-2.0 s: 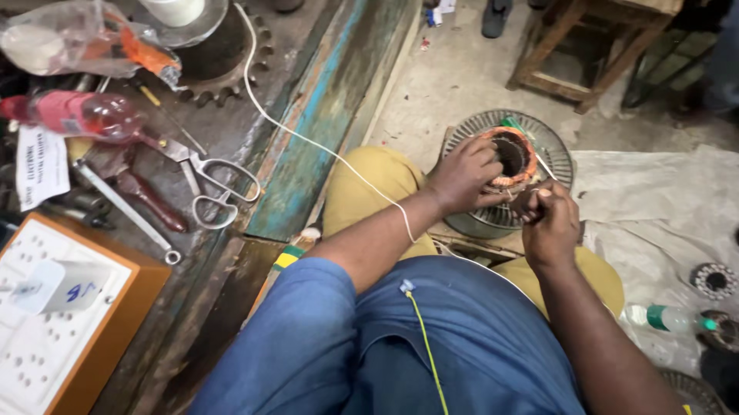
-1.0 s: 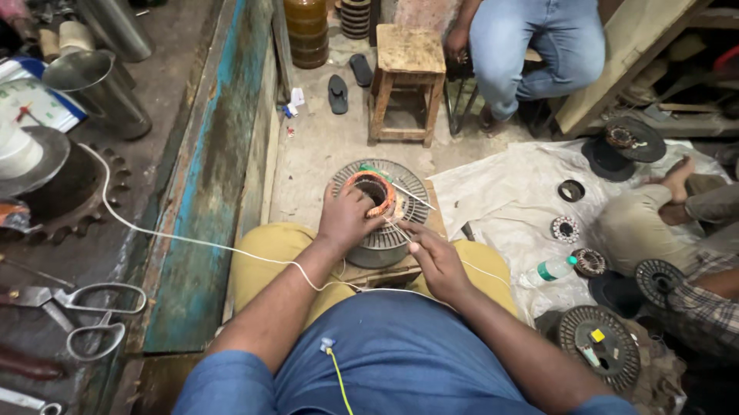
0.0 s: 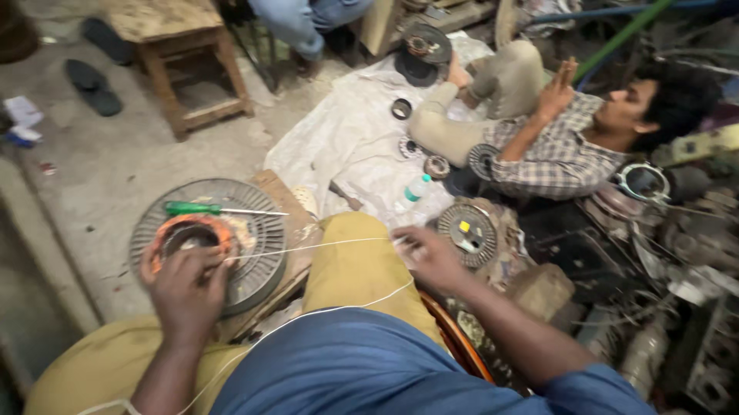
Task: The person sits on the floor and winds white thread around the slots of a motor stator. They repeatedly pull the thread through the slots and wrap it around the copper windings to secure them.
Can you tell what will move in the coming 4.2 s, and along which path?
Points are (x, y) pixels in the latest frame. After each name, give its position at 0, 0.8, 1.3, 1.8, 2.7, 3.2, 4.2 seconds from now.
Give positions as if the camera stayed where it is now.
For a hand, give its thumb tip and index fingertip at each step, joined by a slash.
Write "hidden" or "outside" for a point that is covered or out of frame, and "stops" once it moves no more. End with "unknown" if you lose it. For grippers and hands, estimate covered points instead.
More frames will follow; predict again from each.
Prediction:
white thread: (329, 242) (144, 384) (171, 362) (292, 291) (303, 251) (312, 249) (287, 236)
left hand: (227, 262)/(219, 261) (239, 247)/(225, 253) (239, 245)/(226, 252) (241, 252)/(225, 256) (236, 250)/(226, 253) (235, 252)/(225, 258) (248, 266)/(235, 260)
right hand: (399, 256)/(397, 237) (284, 310)/(283, 300) (299, 315)/(299, 315) (494, 232)/(498, 219) (231, 331)/(236, 332) (331, 318)/(331, 311) (295, 181)/(286, 189)

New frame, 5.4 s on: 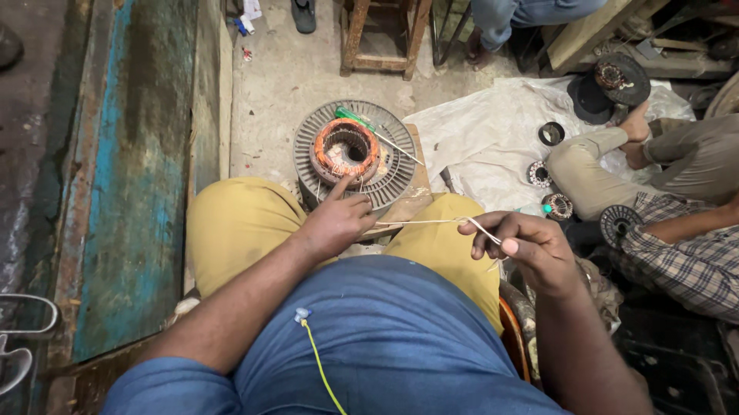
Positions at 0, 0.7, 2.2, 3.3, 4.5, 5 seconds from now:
white thread: (427, 221) (431, 228) (481, 230) (446, 218) (418, 207) (425, 210)
left hand: (360, 224)/(366, 222) (402, 253)/(409, 245) (321, 197)/(314, 197) (387, 231)/(389, 226) (359, 192)/(338, 124) (368, 193)/(364, 137)
right hand: (508, 244)/(501, 256) (478, 265)/(475, 276) (448, 322)/(455, 327) (478, 257)/(489, 241) (448, 210)/(454, 206) (463, 223)/(469, 217)

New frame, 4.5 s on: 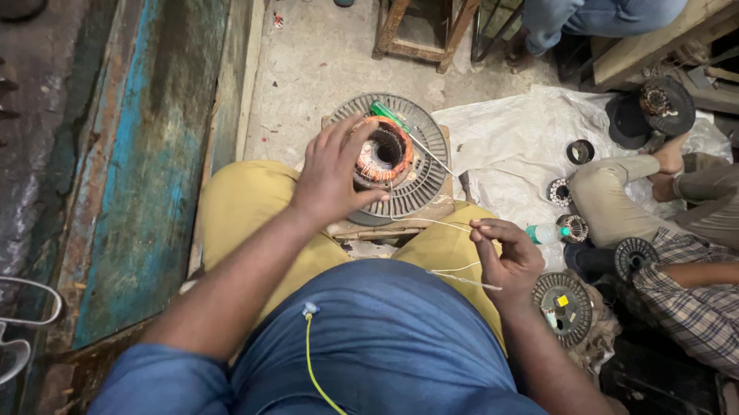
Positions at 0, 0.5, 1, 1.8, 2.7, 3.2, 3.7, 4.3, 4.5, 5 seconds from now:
copper-wound motor stator: (381, 152) (382, 151) (383, 151) (383, 152) (407, 183) stops
white thread: (445, 224) (451, 226) (452, 227) (449, 225) (449, 272) (444, 272) stops
left hand: (385, 199)/(375, 123) (392, 198)/(399, 139) (397, 187)/(387, 135) (395, 188)/(368, 107) (408, 211)/(418, 171) stops
right hand: (477, 232)/(485, 231) (489, 247)/(497, 242) (483, 247)/(490, 242) (476, 227)/(486, 226) (434, 217)/(437, 219) (425, 212)/(427, 213) (425, 216)/(429, 219) stops

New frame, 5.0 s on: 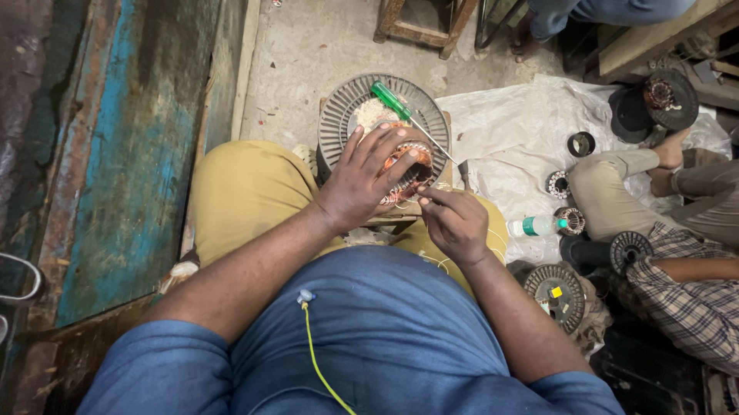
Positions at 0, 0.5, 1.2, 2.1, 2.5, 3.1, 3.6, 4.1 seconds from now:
white thread: (436, 258) (437, 258) (437, 258) (439, 260) (436, 258) (439, 260) (486, 227) (483, 229)
left hand: (401, 198)/(414, 153) (406, 195)/(414, 154) (404, 197)/(412, 148) (402, 199)/(414, 151) (392, 203)/(415, 154) (393, 206)/(416, 153) (387, 206)/(407, 153) (383, 206)/(400, 154)
right hand: (423, 202)/(426, 204) (421, 206)/(422, 207) (418, 211)/(423, 216) (417, 210)/(420, 210) (411, 197)/(412, 194) (411, 200)/(406, 192) (400, 202)/(400, 193) (386, 200)/(381, 184)

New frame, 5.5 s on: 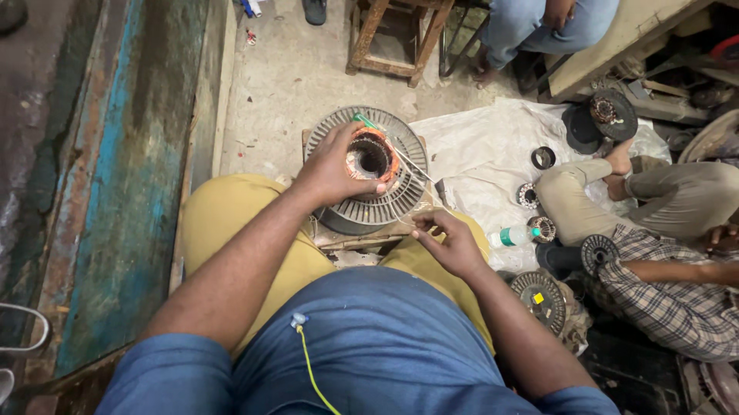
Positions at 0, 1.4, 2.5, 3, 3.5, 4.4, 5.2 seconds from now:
white thread: (404, 219) (409, 222) (423, 166) (482, 154) (324, 153) (370, 164) (391, 208)
right hand: (416, 234)/(417, 217) (407, 196)/(416, 176) (490, 159)/(492, 145) (527, 76)/(536, 65) (314, 47)/outside (380, 200)/(389, 200) (456, 268)/(457, 272)

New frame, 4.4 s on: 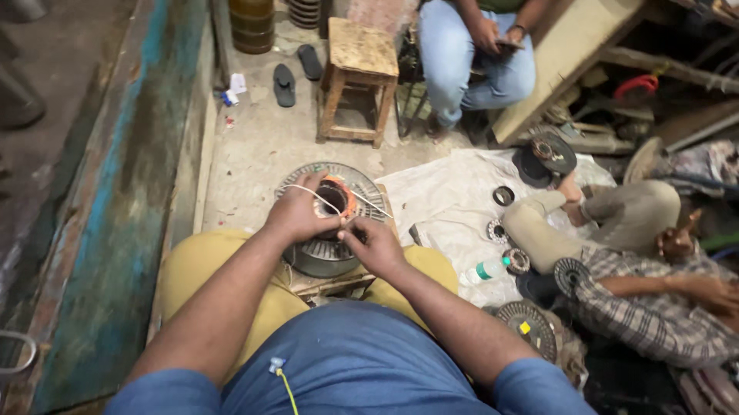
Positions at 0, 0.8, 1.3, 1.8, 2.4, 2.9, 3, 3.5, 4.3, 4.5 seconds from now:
white thread: (329, 205) (354, 243) (390, 263) (401, 270) (383, 264) (373, 260) (370, 259) (357, 236) (364, 248) (364, 248)
right hand: (341, 236)/(350, 235) (419, 290)/(422, 295) (498, 305)/(493, 309) (542, 322)/(540, 331) (512, 304)/(531, 294) (379, 201)/(377, 188) (379, 193)/(376, 186) (320, 111)/(303, 92) (365, 196)/(368, 180) (365, 203)/(363, 199)

